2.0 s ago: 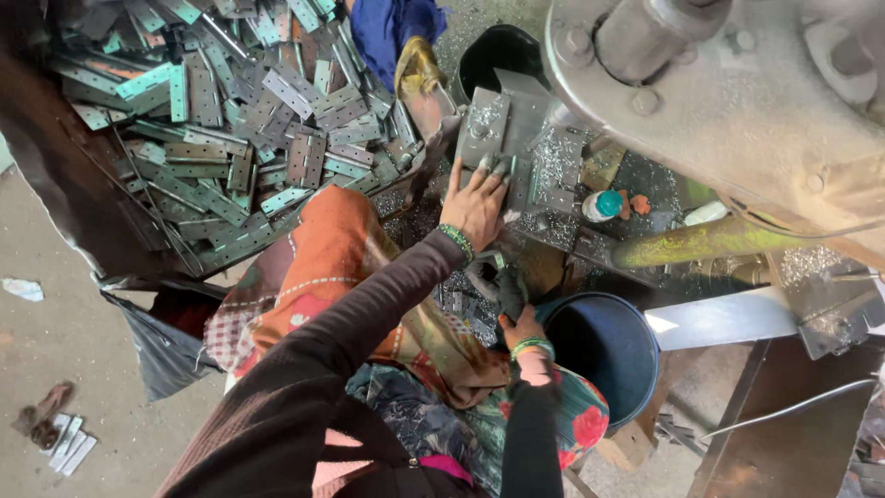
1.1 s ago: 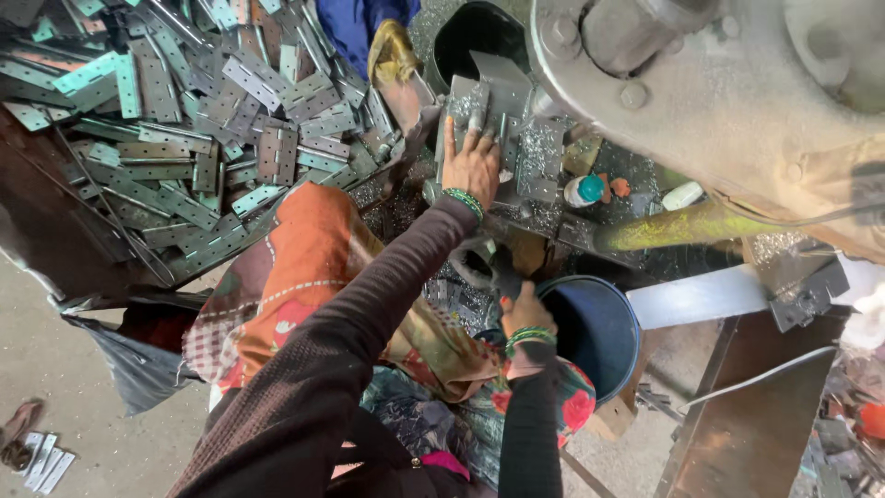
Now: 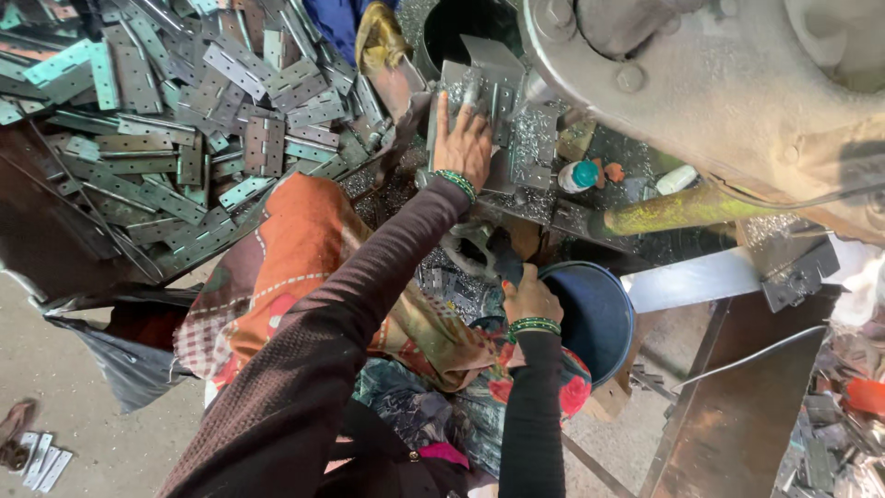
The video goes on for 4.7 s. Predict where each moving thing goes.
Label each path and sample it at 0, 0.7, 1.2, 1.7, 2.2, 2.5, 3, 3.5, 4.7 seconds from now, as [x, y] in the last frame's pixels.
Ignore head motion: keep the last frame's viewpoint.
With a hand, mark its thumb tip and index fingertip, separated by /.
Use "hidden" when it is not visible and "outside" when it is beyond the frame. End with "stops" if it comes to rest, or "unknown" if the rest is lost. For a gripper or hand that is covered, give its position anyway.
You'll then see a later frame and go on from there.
metal lever with black grip: [503, 255] [491, 264] [496, 257] [479, 256] [483, 263] [501, 254] [497, 257] [486, 261] [486, 262]
steel hinge: [487, 111] [486, 96] [486, 116] [484, 188] [484, 150] [482, 144] [481, 143] [478, 137] [484, 109]
left hand: [486, 148]/[485, 129] [488, 133]/[488, 112] [490, 170]/[484, 119] [474, 188]/[495, 180] [487, 187]/[489, 166] [480, 167]/[475, 153] [474, 173]/[473, 152] [474, 178]/[477, 147] [476, 151]/[478, 126]
right hand: [508, 286]/[527, 274] [490, 294]/[513, 285] [500, 289]/[520, 275] [476, 284]/[500, 275] [479, 285]/[501, 277] [504, 286]/[524, 275] [495, 288]/[519, 275] [483, 291]/[503, 279] [485, 287]/[505, 277]

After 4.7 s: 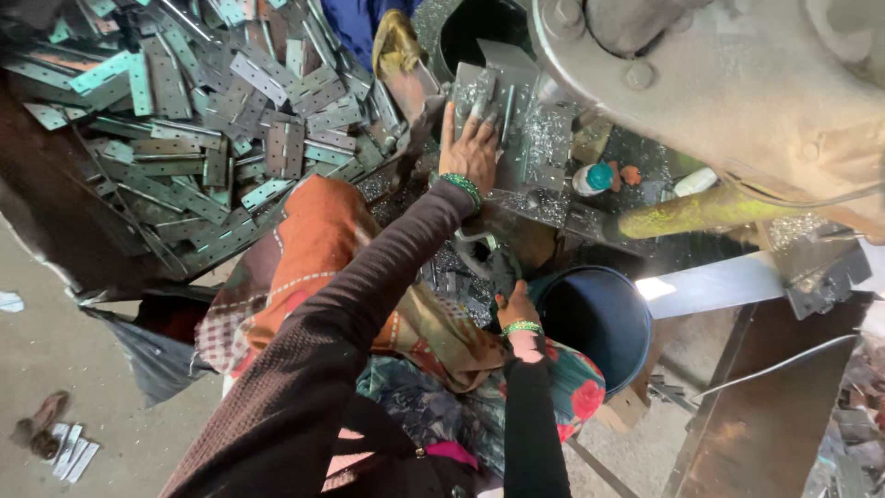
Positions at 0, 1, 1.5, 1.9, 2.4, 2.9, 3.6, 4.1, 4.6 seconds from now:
metal lever with black grip: [501, 266] [504, 263] [510, 265] [516, 269] [505, 265] [499, 264] [514, 253] [522, 266] [508, 262]
brownish steel hinge: [283, 149] [283, 149] [283, 149] [254, 155] [259, 140] [505, 143] [494, 145] [493, 166] [499, 141]
left hand: [491, 155]/[494, 130] [504, 150]/[507, 115] [321, 146]/[282, 126] [293, 162]/[270, 143] [286, 139]/[265, 133] [492, 163]/[512, 152] [494, 172]/[495, 139] [497, 207]/[500, 166] [505, 180]/[502, 149]
right hand: [500, 291]/[520, 282] [506, 293]/[526, 278] [507, 295]/[525, 282] [512, 297]/[534, 286] [501, 293]/[518, 281] [495, 288]/[518, 278] [518, 289]/[539, 275] [522, 300]/[544, 289] [504, 286]/[528, 286]

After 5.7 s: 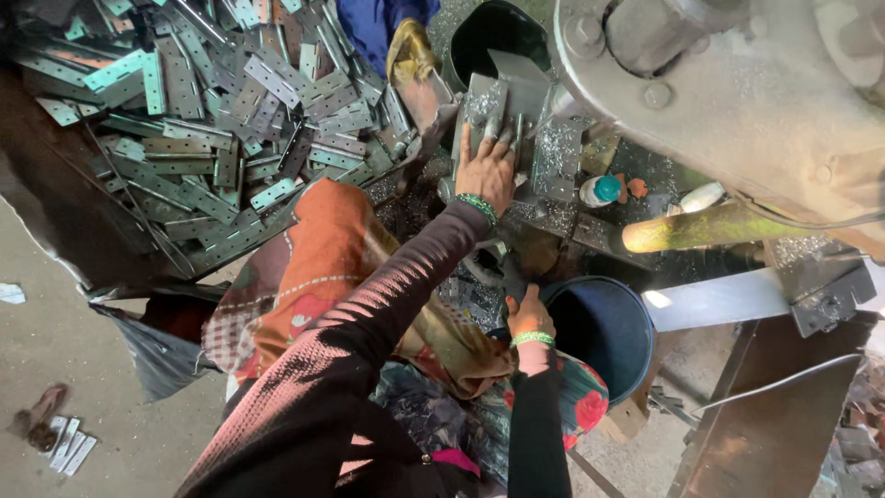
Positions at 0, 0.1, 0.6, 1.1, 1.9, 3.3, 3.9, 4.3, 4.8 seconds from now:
brownish steel hinge: [512, 141] [511, 141] [512, 138] [511, 126] [518, 110] [503, 158] [505, 150] [503, 152] [506, 138]
left hand: [506, 175]/[510, 145] [506, 173]/[509, 146] [507, 173]/[511, 148] [510, 161]/[512, 134] [510, 139]/[518, 116] [496, 182]/[505, 163] [505, 185]/[503, 153] [504, 187]/[504, 164] [503, 166]/[503, 148]
right hand: [510, 297]/[534, 286] [509, 300]/[531, 295] [511, 299]/[533, 287] [527, 293]/[547, 284] [502, 306]/[524, 295] [505, 293]/[531, 291] [503, 297]/[527, 293] [504, 299]/[528, 292] [518, 298]/[539, 289]

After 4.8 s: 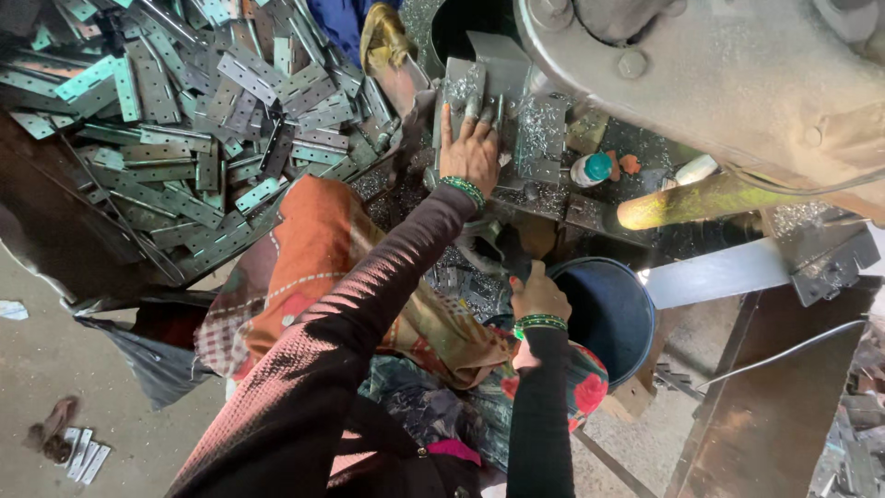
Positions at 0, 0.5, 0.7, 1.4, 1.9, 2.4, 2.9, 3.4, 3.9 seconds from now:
brownish steel hinge: [492, 122] [495, 111] [493, 103] [500, 91] [486, 114] hidden hidden hidden hidden
dark steel hinge: [277, 151] [277, 151] [277, 151] [277, 151] [277, 151] [253, 139] [262, 114] [340, 126] hidden
left hand: [491, 150]/[490, 131] [490, 149]/[492, 124] [491, 141]/[493, 116] [490, 129]/[490, 106] [496, 146]/[503, 110] [300, 145]/[264, 123] [288, 114]/[275, 100] [362, 126]/[363, 107] [367, 145]/[370, 137]
right hand: [515, 284]/[536, 273] [516, 286]/[535, 275] [501, 294]/[521, 280] [492, 282]/[515, 265] [504, 285]/[525, 271] [508, 287]/[528, 274] [499, 285]/[522, 274] [494, 282]/[516, 271] [503, 287]/[520, 278]

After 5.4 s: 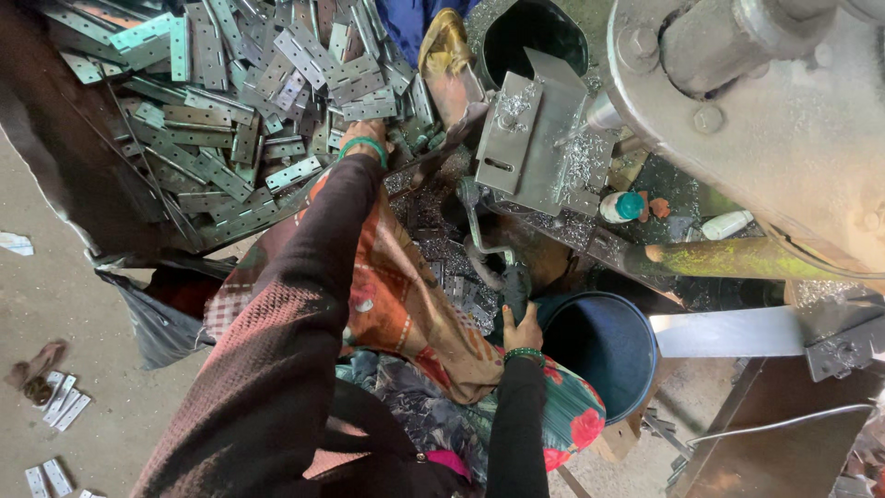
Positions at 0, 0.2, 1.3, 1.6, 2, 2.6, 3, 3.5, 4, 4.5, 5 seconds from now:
dark steel hinge: hidden hidden hidden hidden hidden hidden hidden [348, 117] [514, 163] [522, 174] [530, 155]
left hand: [391, 141]/[384, 129] [387, 145]/[383, 130] [388, 135]/[384, 120] [385, 141]/[375, 128] [392, 143]/[391, 128] [386, 139]/[386, 125] [389, 151]/[371, 118] [372, 126]/[362, 120] [500, 170]/[492, 142] [518, 207]/[524, 168] [526, 185]/[528, 156]

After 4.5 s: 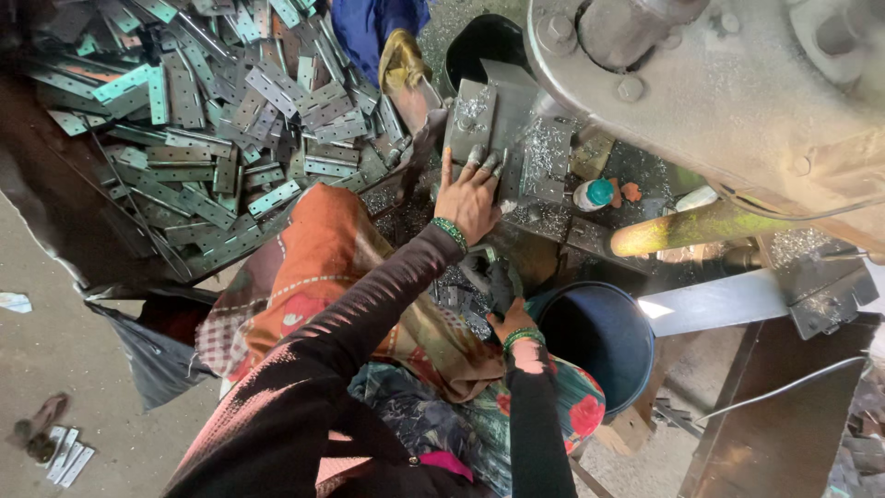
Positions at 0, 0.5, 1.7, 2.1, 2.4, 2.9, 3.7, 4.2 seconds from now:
dark steel hinge: [494, 174] [500, 156] [505, 127] [506, 117] [510, 116] [501, 203] [496, 167] [496, 157]
left hand: [495, 207]/[495, 169] [500, 186]/[498, 159] [501, 158]/[505, 133] [504, 147]/[504, 122] [506, 143]/[509, 116] [487, 207]/[505, 197] [495, 202]/[495, 165] [497, 188]/[498, 160]
right hand: [488, 308]/[518, 295] [499, 305]/[518, 297] [502, 306]/[522, 296] [510, 309]/[531, 298] [507, 308]/[528, 295] [495, 301]/[519, 292] [509, 306]/[530, 297] [507, 314]/[529, 301]

